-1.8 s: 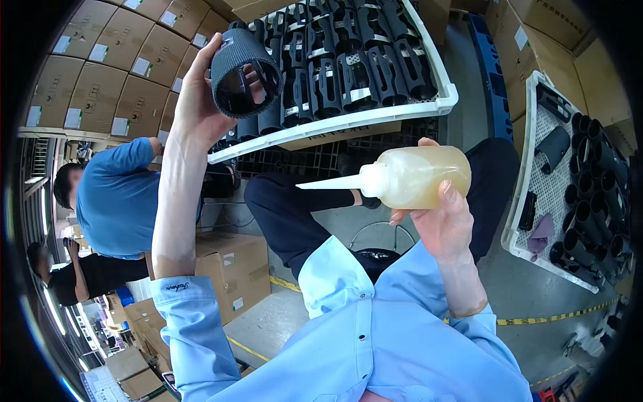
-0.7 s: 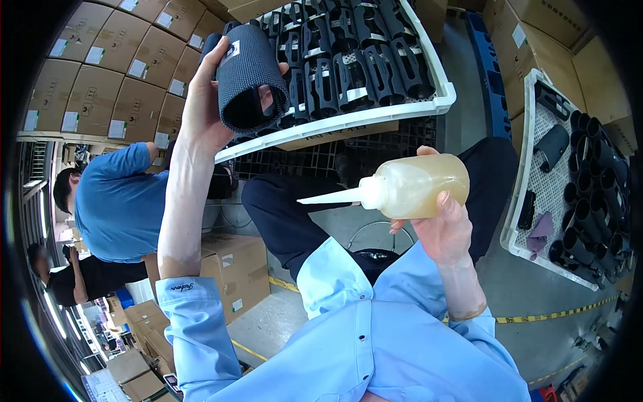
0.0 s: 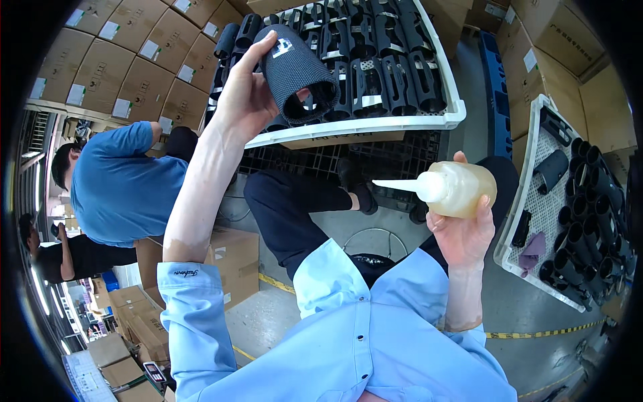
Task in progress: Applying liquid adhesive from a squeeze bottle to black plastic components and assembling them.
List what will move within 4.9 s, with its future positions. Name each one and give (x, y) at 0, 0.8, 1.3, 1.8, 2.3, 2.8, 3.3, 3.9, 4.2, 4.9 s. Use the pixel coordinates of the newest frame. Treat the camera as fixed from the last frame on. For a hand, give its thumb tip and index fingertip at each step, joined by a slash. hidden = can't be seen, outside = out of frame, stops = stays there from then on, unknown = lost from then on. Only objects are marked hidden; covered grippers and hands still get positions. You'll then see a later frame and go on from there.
translucent glue squeeze bottle: (457, 188) (561, 211) (553, 217) (548, 220) stops
black fabric-covered speaker shell: (296, 74) (303, 86) (337, 88) (369, 106) (325, 86) (319, 65) (321, 62) (320, 64) (317, 64) (297, 75)
left hand: (268, 41)/(289, 58) (291, 47)/(309, 56) (320, 44)/(338, 60) (345, 64)/(359, 84) (308, 53)/(315, 76) (299, 35)/(311, 55) (295, 34)/(307, 52) (298, 31)/(305, 58) (298, 31)/(307, 56) (271, 36)/(283, 57)
right hand: (485, 193)/(457, 152) (571, 216)/(558, 199) (551, 210)/(549, 204) (443, 183)/(464, 144) (376, 99)/(375, 92) (363, 69)/(372, 67) (364, 64)/(369, 67) (372, 68)/(360, 77) (368, 70)/(358, 79) (342, 87)/(322, 88)

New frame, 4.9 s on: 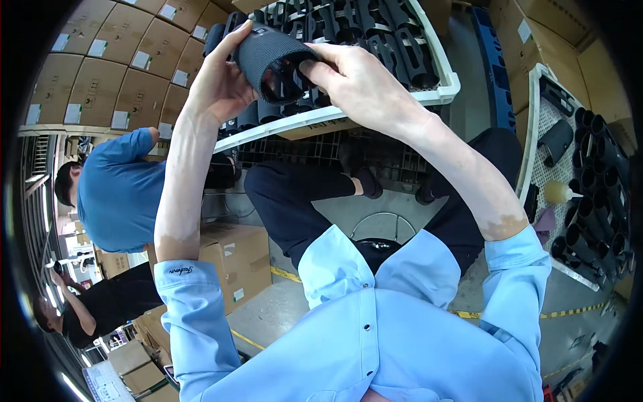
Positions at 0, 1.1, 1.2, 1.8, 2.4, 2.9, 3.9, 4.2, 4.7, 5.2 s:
black fabric-covered speaker shell: (273, 63) (282, 50) (284, 50) (285, 57) (296, 54) (295, 55) (290, 73) (291, 57) (291, 47) (284, 52)
left hand: (243, 30)/(262, 49) (264, 17)/(270, 36) (268, 14)/(276, 35) (284, 16)/(287, 39) (294, 20)/(289, 41) (296, 22)/(289, 41) (290, 30)/(285, 50) (282, 20)/(279, 42) (274, 23)/(280, 41) (256, 26)/(266, 41)
right hand: (315, 68)/(299, 72) (308, 56)/(305, 54) (310, 55)/(305, 56) (305, 63)/(305, 62) (313, 64)/(310, 68) (314, 69)/(314, 81) (315, 85)/(314, 99) (310, 68)/(305, 79) (318, 55)/(320, 58) (317, 65)/(322, 64)

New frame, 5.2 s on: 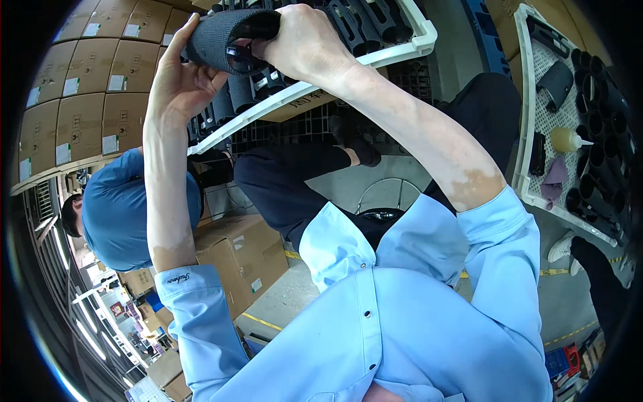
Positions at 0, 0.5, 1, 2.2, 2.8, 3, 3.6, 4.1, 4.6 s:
translucent glue squeeze bottle: (566, 140) (566, 140) (566, 140) (566, 140) (566, 140) (566, 140) (565, 138) (573, 127) (455, 45)
black fabric-covered speaker shell: (229, 40) (241, 43) (253, 39) (240, 38) (244, 53) (246, 47) (248, 40) (252, 41) (243, 53)
left hand: (192, 25)/(212, 35) (204, 19)/(220, 31) (221, 14)/(236, 32) (204, 17)/(225, 21) (200, 32)/(224, 24) (201, 19)/(233, 22) (198, 10)/(230, 18) (203, 13)/(231, 24) (204, 26)/(224, 37)
right hand: (265, 44)/(273, 40) (265, 52)/(265, 60) (277, 37)/(275, 42) (294, 71)/(308, 42) (572, 160)/(566, 150) (575, 156)/(562, 145) (572, 137)/(560, 123) (581, 139)/(564, 114) (484, 75)/(471, 18)

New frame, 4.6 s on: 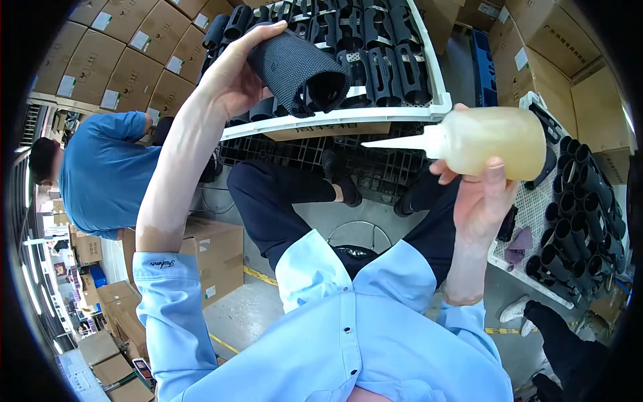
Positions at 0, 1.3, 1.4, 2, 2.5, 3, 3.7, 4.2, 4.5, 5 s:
translucent glue squeeze bottle: (489, 144) (375, 124) (373, 124) (373, 127) (362, 134) (374, 134) (379, 130) (390, 130) stops
black fabric-covered speaker shell: (298, 70) (269, 70) (270, 69) (274, 74) (275, 72) (278, 72) (282, 74) (287, 72) stops
left hand: (283, 30)/(284, 46) (264, 24)/(265, 41) (267, 24)/(266, 41) (275, 25)/(273, 44) (272, 24)/(271, 41) unknown
right hand: (492, 160)/(493, 112) (333, 149)/(411, 87) (334, 145)/(412, 86) (333, 150)/(405, 87) (327, 154)/(390, 95) (337, 153)/(405, 96) (342, 149)/(414, 97) (349, 148)/(428, 97) (349, 150)/(425, 98) unknown

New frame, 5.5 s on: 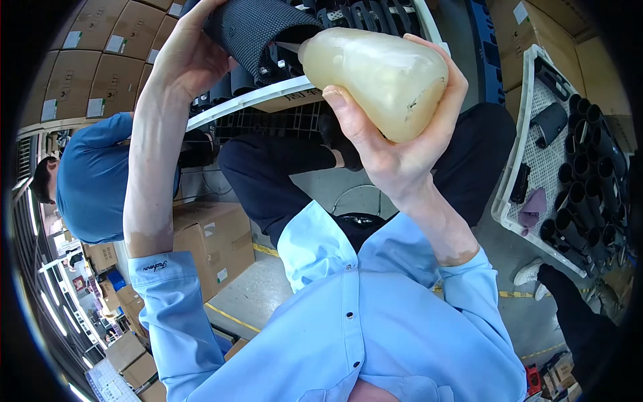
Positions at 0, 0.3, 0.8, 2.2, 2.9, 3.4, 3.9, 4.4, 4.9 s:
translucent glue squeeze bottle: (378, 80) (383, 79) (377, 81) (495, 120) (517, 115) (521, 116) (524, 126) stops
black fabric-covered speaker shell: (261, 37) (261, 36) (260, 38) (247, 34) (241, 64) (206, 31) outside outside outside
left hand: outside/(248, 6) outside/(249, 6) outside/(248, 6) (207, 9)/(232, 22) (214, 35)/(234, 42) (217, 18)/(188, 21) outside outside outside
right hand: (330, 107)/(421, 38) (332, 109)/(427, 42) (333, 108)/(416, 42) (526, 122)/(477, 85) (541, 114)/(504, 80) (539, 114)/(505, 83) (543, 125)/(509, 92) (544, 126)/(512, 97) (544, 134)/(509, 100)

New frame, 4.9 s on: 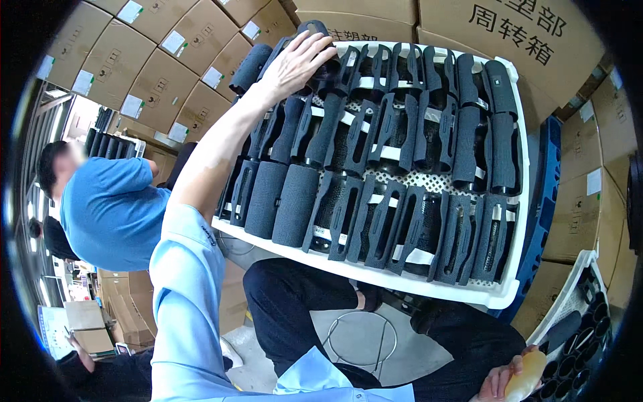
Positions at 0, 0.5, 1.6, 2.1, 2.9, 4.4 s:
translucent glue squeeze bottle: (526, 375) (518, 378) (513, 396) (517, 392) (529, 370) (500, 399)
black fabric-covered speaker shell: (314, 42) (335, 59) hidden hidden (312, 62) (312, 62)
black fabric-covered speaker shell: (561, 332) (561, 332) (561, 332) (568, 324) (366, 312) (375, 381)
left hand: (316, 62)/(337, 44) (296, 71)/(298, 46) (555, 343)/(566, 314) (560, 342)/(564, 308) outside/(358, 197) outside/(416, 289)
right hand: (537, 382)/(533, 347) (533, 393)/(529, 352) outside/(531, 372) (525, 400)/(532, 366) (541, 378)/(541, 350) outside/(532, 377)

